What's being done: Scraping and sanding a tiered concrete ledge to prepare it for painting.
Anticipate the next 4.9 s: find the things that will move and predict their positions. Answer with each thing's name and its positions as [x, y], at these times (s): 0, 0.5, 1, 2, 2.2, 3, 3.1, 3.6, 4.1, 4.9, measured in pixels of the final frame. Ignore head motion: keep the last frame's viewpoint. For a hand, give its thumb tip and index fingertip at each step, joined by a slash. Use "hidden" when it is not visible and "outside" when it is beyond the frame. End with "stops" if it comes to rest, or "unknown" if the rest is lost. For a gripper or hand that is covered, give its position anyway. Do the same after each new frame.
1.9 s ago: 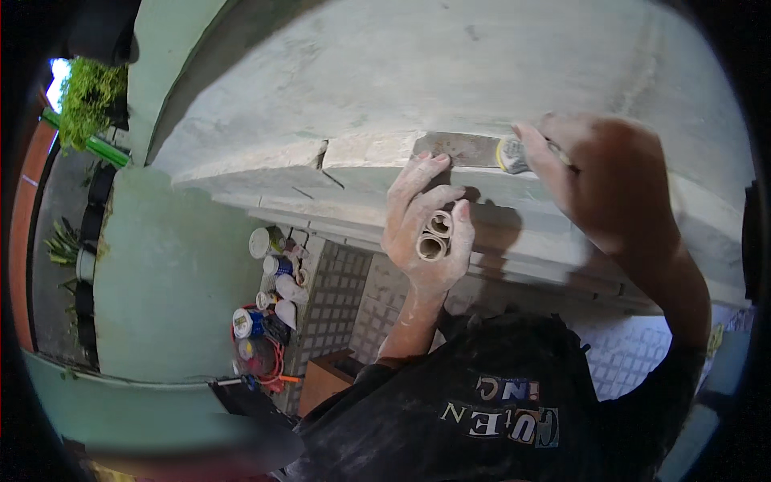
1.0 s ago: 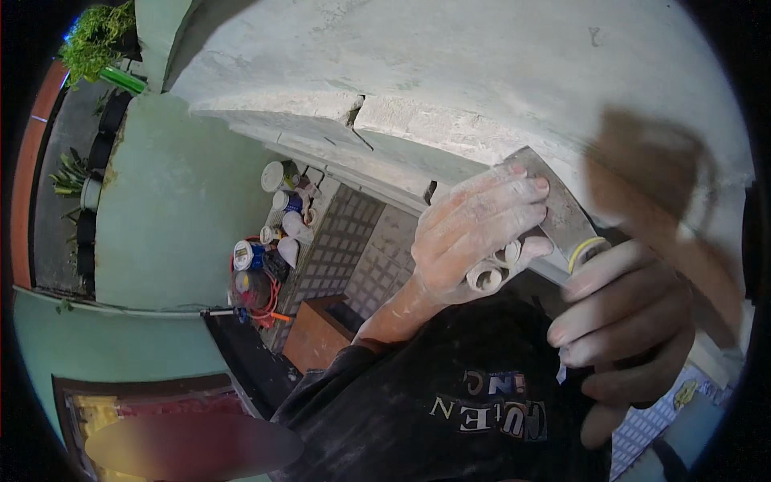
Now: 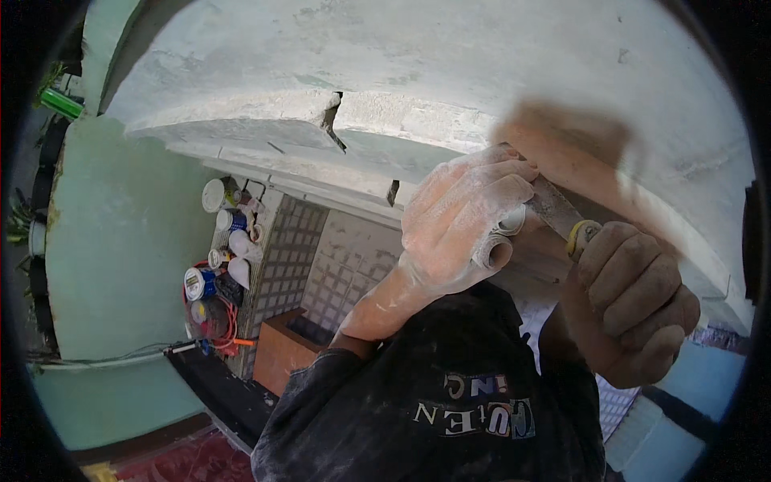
putty knife with black and yellow handle: [576, 231] [545, 240] [524, 203] [506, 172] [529, 206] [466, 175] [470, 167] [505, 116] [430, 90] [448, 102]
rolled sandpaper: [500, 241] [474, 255] [461, 213] [444, 195] [467, 234] [408, 180] [402, 178] [429, 194] [443, 190] [444, 192]
left hand: [512, 220]/[526, 186] [504, 212]/[497, 195] [482, 187]/[482, 162] [453, 172]/[451, 142] [468, 192]/[462, 157] [424, 150]/[415, 133] [422, 149]/[407, 132] [438, 141]/[425, 123] [441, 175]/[433, 133] [441, 172]/[431, 135]
right hand: [663, 339]/[626, 350] [620, 374]/[595, 350] [604, 321]/[593, 322] [625, 249]/[604, 276] [623, 293]/[609, 307] [549, 318]/[555, 260] [560, 251]/[564, 218] [559, 151]/[515, 92] [487, 125]/[418, 75] [512, 148]/[428, 87]

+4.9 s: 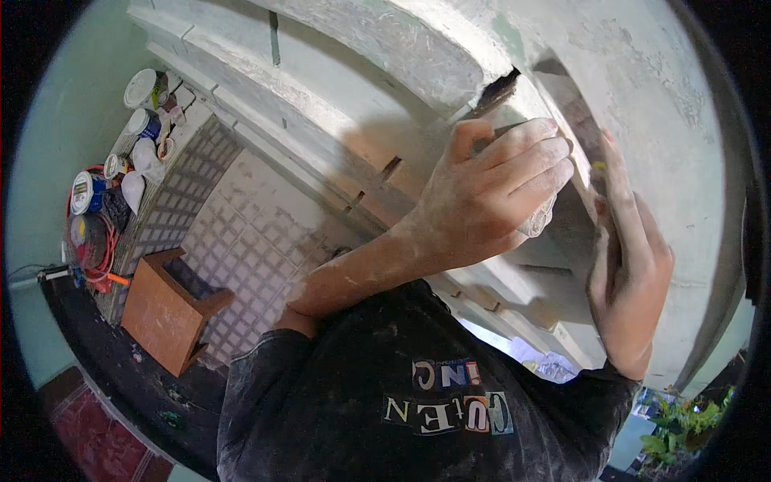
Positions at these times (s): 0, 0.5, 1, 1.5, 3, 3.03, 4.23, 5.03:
putty knife with black and yellow handle: [595, 163] [622, 185] [636, 280] [622, 275] [442, 227] [443, 229] [404, 177] [411, 186]
rolled sandpaper: [535, 217] [532, 217] [450, 150] [457, 135] [399, 190] [398, 187] [380, 140] [391, 150]
left hand: [537, 198]/[556, 168] [536, 201]/[561, 170] [453, 118]/[484, 73] [453, 112]/[497, 69] [434, 189]/[423, 135] [435, 186]/[425, 136] [418, 132]/[414, 140] [424, 144]/[415, 156]
right hand: [610, 222]/[601, 147] [619, 223]/[640, 178] [636, 308]/[633, 267] [619, 303]/[615, 269] [432, 249]/[432, 219] [431, 247]/[430, 221] [414, 159]/[402, 150] [423, 171]/[407, 168]

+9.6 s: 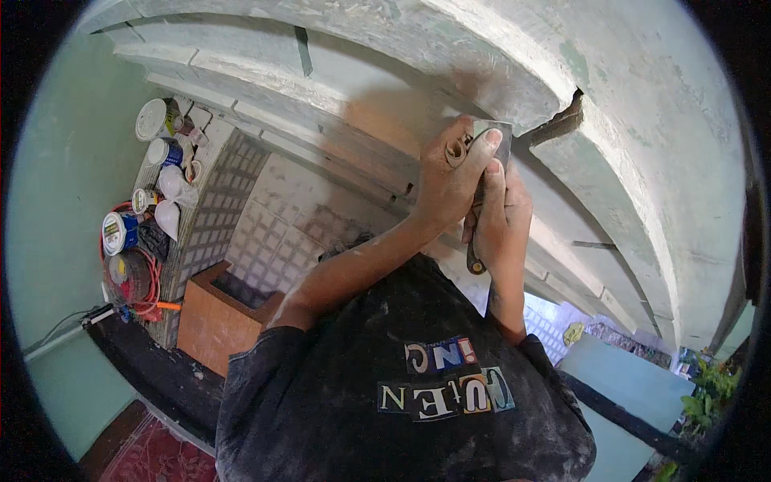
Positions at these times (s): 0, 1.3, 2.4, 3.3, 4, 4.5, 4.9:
putty knife with black and yellow handle: [484, 188] [486, 185] [481, 186] [479, 187] [460, 182] [482, 185] [479, 183]
rolled sandpaper: [458, 148] [458, 147] [454, 149] [456, 150] [438, 149] [461, 148] [459, 146]
left hand: [492, 135]/[482, 156] [488, 130]/[487, 145] [490, 133]/[474, 155] [488, 140]/[477, 156] [473, 138]/[457, 151] [495, 137]/[469, 154] [495, 135]/[467, 153]
right hand: [492, 165]/[475, 167] [490, 162]/[476, 157] [491, 161]/[472, 172] [490, 164]/[475, 155] [472, 160]/[451, 165] [490, 164]/[469, 165] [489, 161]/[468, 160]

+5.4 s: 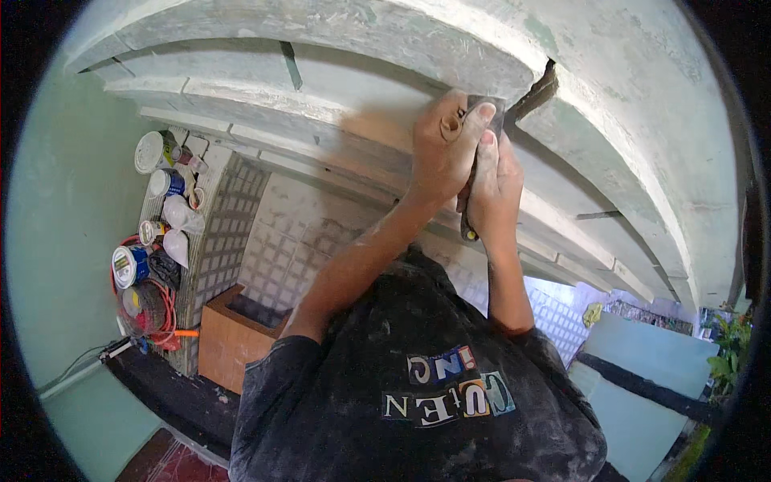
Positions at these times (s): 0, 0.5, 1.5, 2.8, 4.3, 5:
putty knife with black and yellow handle: [477, 160] [476, 165] [476, 168] [477, 163] [473, 174] [468, 178]
rolled sandpaper: [452, 124] [451, 129] [453, 134] [454, 129] [452, 139] [437, 141]
left hand: [484, 112]/[460, 136] [486, 113]/[462, 137] [483, 116]/[466, 139] [484, 119]/[478, 134] [485, 125]/[470, 142] [467, 127]/[460, 144]
right hand: [483, 139]/[467, 138] [485, 140]/[467, 146] [484, 142]/[468, 140] [482, 142]/[465, 150] [486, 148]/[461, 163] [461, 168]/[454, 167]

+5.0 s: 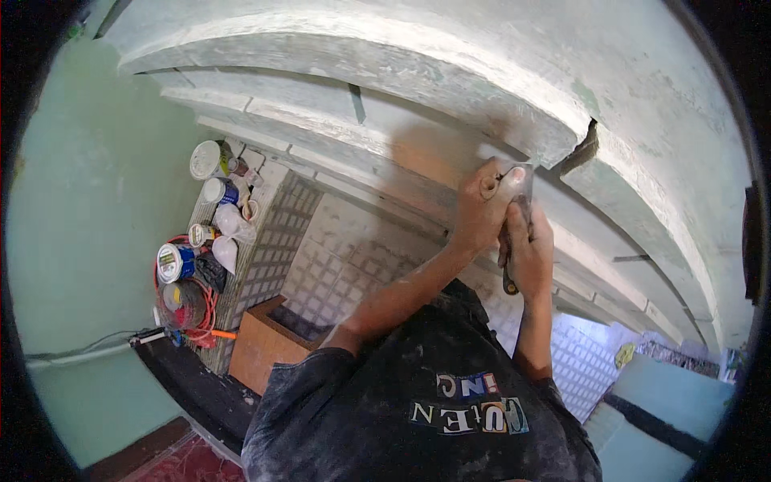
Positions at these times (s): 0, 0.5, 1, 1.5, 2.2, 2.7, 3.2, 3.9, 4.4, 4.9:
putty knife with black and yellow handle: [516, 222] [464, 226] [459, 251] [480, 239] [435, 188] [360, 141] [366, 142] stops
rolled sandpaper: [490, 186] [433, 202] [411, 217] [395, 216] [361, 176] [334, 157] stops
left hand: [517, 174]/[510, 190] [445, 182]/[429, 172] [376, 174]/[400, 169] [356, 184]/[379, 179] [374, 148]/[367, 127] [359, 143]/[348, 101] [365, 142]/[352, 98] [362, 134]/[349, 94] stops
right hand: [510, 211]/[504, 209] [460, 250]/[467, 217] [470, 255]/[458, 259] [483, 259]/[465, 232] [434, 200]/[428, 207] [369, 147]/[369, 135] [376, 140]/[365, 156] [369, 136]/[359, 134] [369, 135]/[367, 131] [373, 136]/[373, 128]

